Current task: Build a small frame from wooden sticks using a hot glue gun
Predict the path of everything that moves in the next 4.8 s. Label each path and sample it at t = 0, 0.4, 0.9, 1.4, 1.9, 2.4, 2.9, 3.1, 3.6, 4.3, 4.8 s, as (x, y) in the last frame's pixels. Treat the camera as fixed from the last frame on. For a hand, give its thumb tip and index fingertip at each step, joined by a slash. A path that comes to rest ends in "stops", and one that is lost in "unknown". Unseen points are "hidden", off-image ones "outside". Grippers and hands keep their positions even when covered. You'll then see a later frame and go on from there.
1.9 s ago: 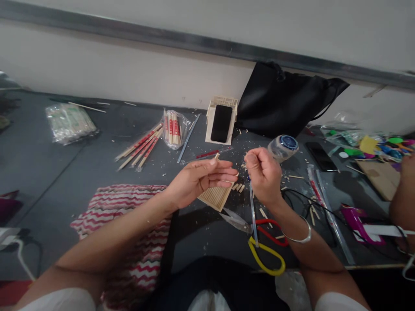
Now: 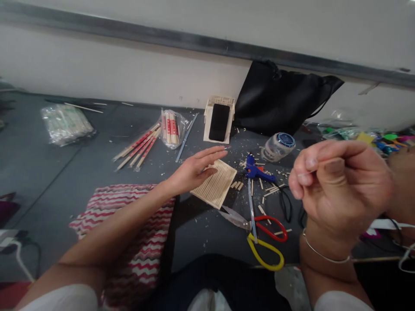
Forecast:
wooden stick frame: (215, 184) (215, 184) (215, 184) (215, 184) (213, 183) (213, 181) (206, 200) (209, 205) (217, 185) (219, 176) (221, 179)
left hand: (217, 169)/(229, 156) (217, 164)/(217, 166) (231, 183)/(229, 182) (210, 159)/(204, 166) (214, 168)/(209, 172) (215, 171)/(216, 170) (213, 186)/(221, 182) (217, 192)/(224, 185) (219, 178)/(224, 171) (216, 174)/(225, 166) (220, 174)/(226, 164)
right hand: (323, 154)/(321, 164) (275, 155)/(274, 154) (217, 186)/(211, 173) (225, 189)/(228, 193) (233, 189)/(239, 195) unknown

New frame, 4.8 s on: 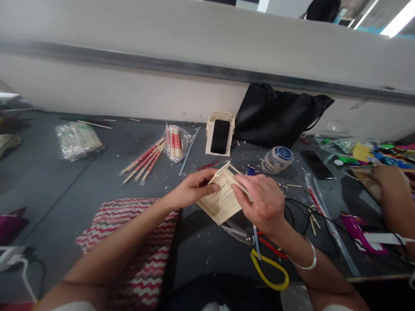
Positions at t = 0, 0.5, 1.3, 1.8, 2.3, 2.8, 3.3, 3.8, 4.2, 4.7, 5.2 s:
wooden stick frame: (224, 195) (220, 182) (219, 181) (221, 186) (219, 196) (219, 201) (219, 201) (221, 202) stops
left hand: (223, 189)/(228, 179) (213, 175)/(214, 169) (206, 172)/(208, 172) (206, 176)/(210, 172) (217, 186)/(216, 186) (223, 190)/(216, 195) (224, 192)/(215, 196) (224, 190)/(221, 193) stops
right hand: (234, 184)/(231, 177) (237, 173)/(237, 170) (232, 177)/(232, 175) (237, 171)/(236, 168) (228, 179)/(227, 171) (232, 184)/(225, 177) (233, 187)/(224, 176) (232, 186)/(226, 177) (234, 185)/(228, 178) stops

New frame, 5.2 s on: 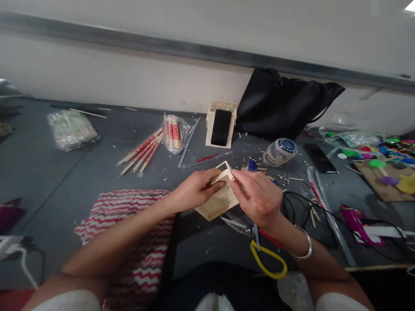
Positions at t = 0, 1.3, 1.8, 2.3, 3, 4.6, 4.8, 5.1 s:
wooden stick frame: (220, 196) (212, 182) (216, 190) stops
blue hot glue gun: (257, 169) (257, 169) (257, 169) (257, 169) (256, 175) hidden (219, 174) (218, 174)
short wooden stick piece: hidden (240, 189) (235, 209) (208, 186) (181, 163) (183, 170) (186, 172) (187, 172)
left hand: (224, 182)/(221, 185) (207, 174)/(209, 172) (228, 194)/(228, 190) (208, 183)/(217, 185) (187, 163)/(183, 165) (187, 169)/(184, 170) (188, 172)/(187, 171) (188, 171)/(188, 172)
right hand: (233, 178)/(229, 171) (246, 190)/(246, 192) (240, 206)/(241, 215) (270, 219)/(272, 229) (261, 180)/(256, 165) unknown

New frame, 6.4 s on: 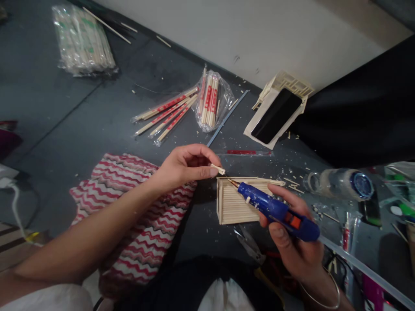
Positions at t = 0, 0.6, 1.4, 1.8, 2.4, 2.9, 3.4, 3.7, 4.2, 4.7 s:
blue hot glue gun: (278, 212) (264, 206) (264, 206) (263, 206) (263, 206) (260, 206) (263, 207) (263, 207) (272, 212) (313, 239)
left hand: (225, 175)/(218, 169) (221, 179)/(219, 179) (219, 178)/(218, 178) (218, 177)/(217, 177) (218, 177)/(218, 177) (218, 177)/(218, 178) (217, 177)/(217, 177) stops
right hand: (269, 222)/(270, 187) (258, 217)/(258, 190) (258, 216)/(259, 192) (256, 216)/(258, 192) (256, 214)/(257, 197) (254, 215)/(255, 201) (255, 215)/(256, 198) (256, 216)/(257, 199) (264, 223)/(263, 201) (293, 251)/(296, 209)

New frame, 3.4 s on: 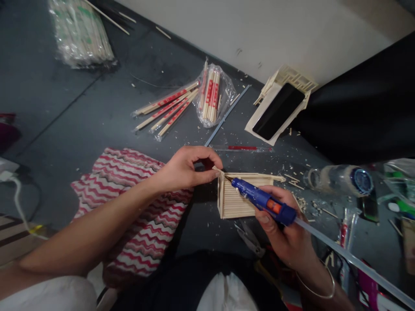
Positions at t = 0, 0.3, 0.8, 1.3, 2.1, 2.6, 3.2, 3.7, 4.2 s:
blue hot glue gun: (265, 201) (265, 201) (273, 206) (312, 231) (263, 200) (326, 194) (368, 181) (370, 182) (373, 183)
short wooden stick piece: (218, 170) (218, 170) (218, 170) (221, 170) (219, 169) (223, 174) (222, 172) (222, 173) (223, 180)
left hand: (219, 172)/(218, 172) (219, 172)/(219, 172) (220, 172)/(220, 173) (222, 171)/(218, 170) (221, 171)/(220, 169) (224, 174)/(221, 173) (223, 174)/(221, 170) (223, 175)/(222, 170) (221, 179)/(234, 162)
right hand: (256, 210)/(257, 193) (257, 210)/(258, 194) (265, 217)/(264, 195) (293, 244)/(297, 204) (257, 213)/(262, 189) (309, 198)/(335, 184) (349, 180)/(378, 163) unknown

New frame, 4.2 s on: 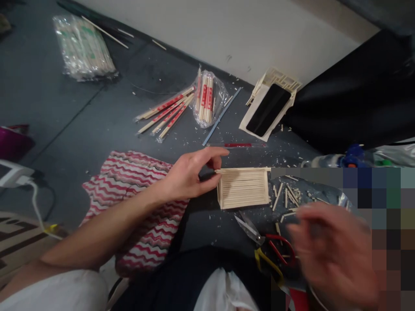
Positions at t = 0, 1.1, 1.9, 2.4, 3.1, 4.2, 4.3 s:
short wooden stick piece: (220, 172) (225, 181) (233, 174) (233, 181) (233, 188) stops
left hand: (218, 171)/(229, 155) (222, 179)/(242, 140) (221, 182)/(228, 175) (225, 187)/(234, 177) (226, 192)/(238, 183) stops
right hand: (277, 227)/(287, 203) (228, 182)/(223, 183) (238, 178)/(235, 175) (242, 182)/(234, 182) (245, 188)/(237, 193) (244, 191)/(232, 196) (243, 191)/(231, 197)

